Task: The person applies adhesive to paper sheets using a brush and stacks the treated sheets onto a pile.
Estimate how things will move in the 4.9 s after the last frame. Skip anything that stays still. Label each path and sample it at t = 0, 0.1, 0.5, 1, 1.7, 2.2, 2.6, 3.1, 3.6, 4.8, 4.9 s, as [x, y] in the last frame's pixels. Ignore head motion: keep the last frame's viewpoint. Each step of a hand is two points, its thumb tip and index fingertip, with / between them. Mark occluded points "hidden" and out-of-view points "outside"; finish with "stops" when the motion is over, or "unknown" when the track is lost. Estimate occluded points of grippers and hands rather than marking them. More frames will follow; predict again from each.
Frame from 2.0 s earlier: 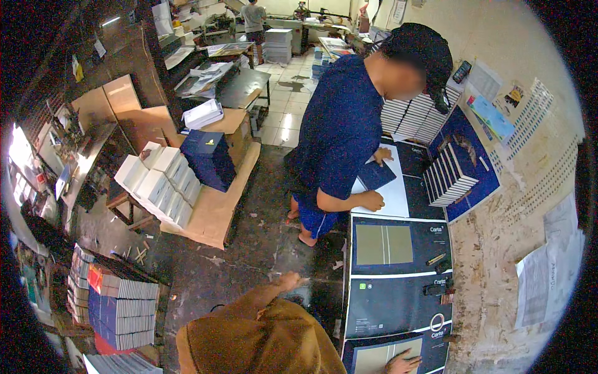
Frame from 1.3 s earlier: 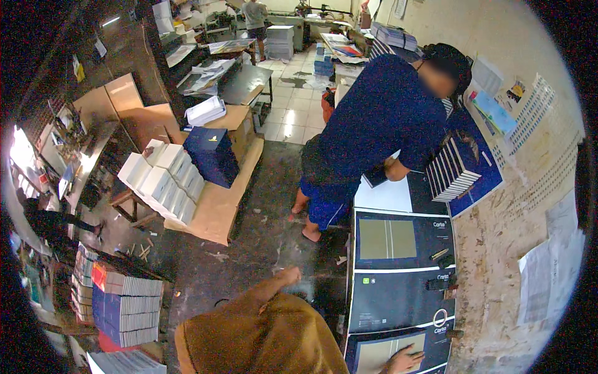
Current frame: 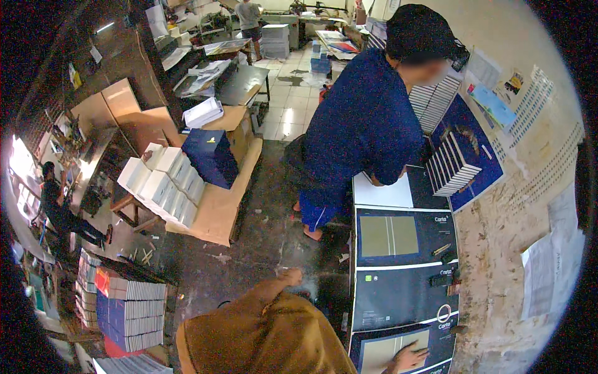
drinking glass with dark coffee: [449, 256] [449, 256] [449, 256] [449, 256] [449, 256] [449, 256] [449, 256] [449, 256] [449, 256] [455, 268] [455, 269]
left hand: [300, 282]/[296, 280] [297, 282]/[295, 280] [300, 283]/[296, 282] [304, 283]/[298, 282] [363, 304]/[366, 301] [340, 349]/[367, 339] [355, 351]/[362, 337] [387, 342]/[385, 334] [385, 348]/[393, 343] [451, 279]/[457, 259] [450, 279]/[457, 259]

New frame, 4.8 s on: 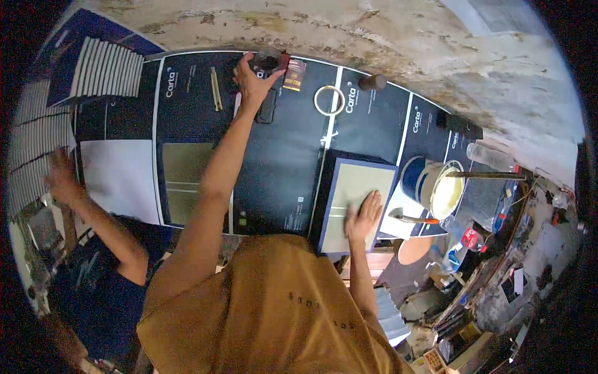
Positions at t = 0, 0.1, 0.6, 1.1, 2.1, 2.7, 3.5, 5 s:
drinking glass with dark coffee: [265, 64] [268, 64] [271, 70] [356, 313] outside outside outside [258, 64]
left hand: [282, 71]/[251, 54] [283, 71]/[253, 53] [283, 80]/[256, 63] [354, 297]/[344, 333] outside outside unknown
right hand: [353, 204]/[373, 191] [355, 204]/[374, 191] [356, 200]/[375, 188] [352, 195]/[368, 182] [348, 193]/[372, 179] [350, 195]/[373, 181] [351, 197]/[375, 184] [348, 205]/[375, 193]

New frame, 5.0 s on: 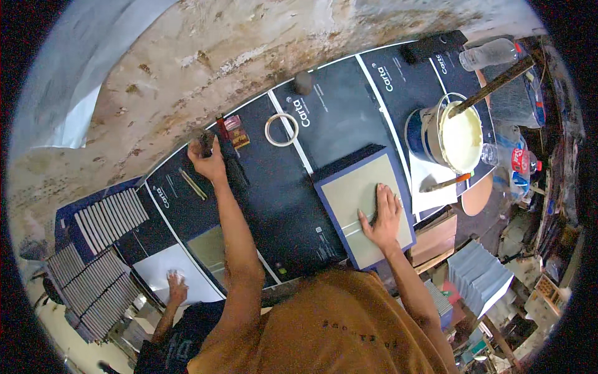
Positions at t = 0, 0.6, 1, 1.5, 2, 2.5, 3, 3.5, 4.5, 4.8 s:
drinking glass with dark coffee: [205, 143] [195, 161] stops
left hand: [216, 137]/[195, 139] [212, 152]/[183, 161] [223, 216]/[200, 227] [280, 278]/[268, 282] [292, 271]/[279, 270] [294, 268]/[283, 266] [286, 260]/[275, 256] [311, 278]/[299, 274] [231, 283]/[234, 254] [230, 295]/[229, 256]
right hand: [362, 212]/[382, 186] [362, 211]/[381, 184] [359, 210]/[379, 181] [426, 217]/[419, 224] [498, 207]/[490, 201] [512, 198]/[497, 194] [464, 203]/[471, 201] [476, 227]/[469, 205] [475, 200]/[463, 202] [468, 203]/[472, 197]

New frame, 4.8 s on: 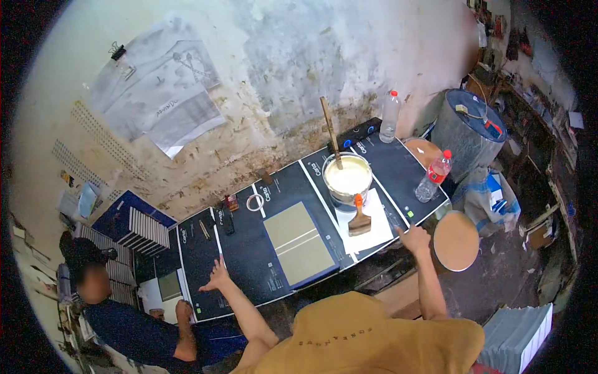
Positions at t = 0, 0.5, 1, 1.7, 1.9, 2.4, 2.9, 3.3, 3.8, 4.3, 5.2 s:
wide glue brush with orange-tipped handle: [360, 218] [360, 218] [360, 218] [360, 218] [360, 218] [360, 218] [362, 217] [384, 178] [356, 160] [340, 158] [350, 146]
left hand: [198, 289]/[211, 272] [205, 254]/[214, 254] [313, 263]/[292, 253] [299, 260]/[284, 251] [300, 251]/[289, 242] [296, 255]/[283, 249] [310, 256]/[292, 247] [312, 256]/[292, 247] [309, 255]/[288, 247] [302, 262]/[283, 254] [316, 278]/[298, 267]
right hand: [397, 229]/[413, 229] [386, 219]/[388, 220] [313, 264]/[312, 246] [304, 240]/[302, 225] [303, 251]/[303, 231] [306, 259]/[307, 239] [357, 213]/[365, 210] [384, 177]/[386, 172] [350, 153]/[358, 154] [337, 164]/[339, 160] [344, 144]/[354, 145]

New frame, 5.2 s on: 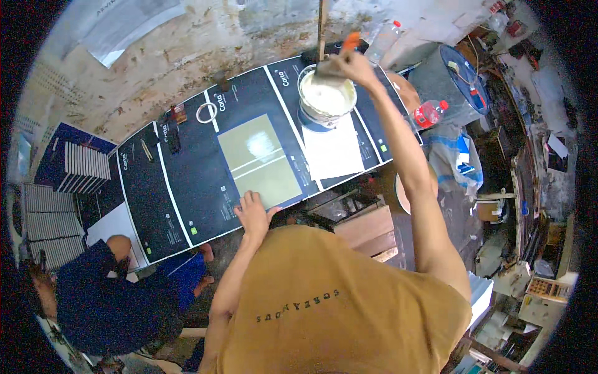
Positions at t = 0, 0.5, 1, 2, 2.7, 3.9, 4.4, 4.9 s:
wide glue brush with orange-tipped handle: [337, 62] [309, 85] [324, 174] [263, 146] [263, 119] [246, 126] [286, 106] [308, 160]
left hand: [277, 208]/[256, 195] [270, 206]/[248, 193] [267, 213]/[251, 206] [270, 215]/[254, 204] [266, 214]/[254, 204] [269, 219]/[256, 203] [266, 218]/[252, 204] [260, 221]/[248, 206]
right hand: [333, 58]/[341, 61] [306, 95]/[311, 84] [321, 173]/[322, 169] [263, 156]/[264, 153] [263, 130]/[259, 124] [247, 130]/[246, 127] [275, 111]/[278, 105] [297, 164]/[300, 165]

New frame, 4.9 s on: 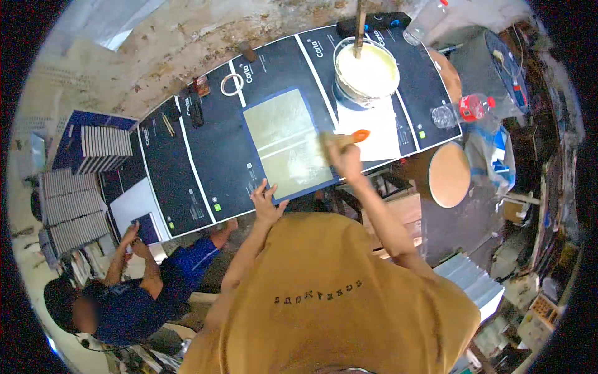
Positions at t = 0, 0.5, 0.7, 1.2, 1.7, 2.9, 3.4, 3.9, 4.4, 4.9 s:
wide glue brush with orange-tipped handle: [340, 142] [365, 168] [315, 171] [293, 182] [253, 131] [280, 199] [296, 232] [301, 195] [298, 181] [324, 189]
left hand: [286, 201]/[274, 186] [283, 200]/[276, 183] [282, 202]/[277, 185] [265, 100]/[271, 106] [299, 87]/[285, 101] [299, 90]/[291, 90] [300, 90]/[292, 91] [303, 87]/[293, 85] [304, 88]/[292, 88] [307, 89]/[295, 90]
right hand: [328, 146]/[331, 146] [351, 163]/[355, 167] [313, 172]/[319, 174] [295, 180]/[288, 168] [251, 140]/[245, 131] [285, 198]/[277, 186] [301, 228]/[289, 218] [295, 198]/[286, 188] [304, 189]/[297, 185] [329, 192]/[323, 189]

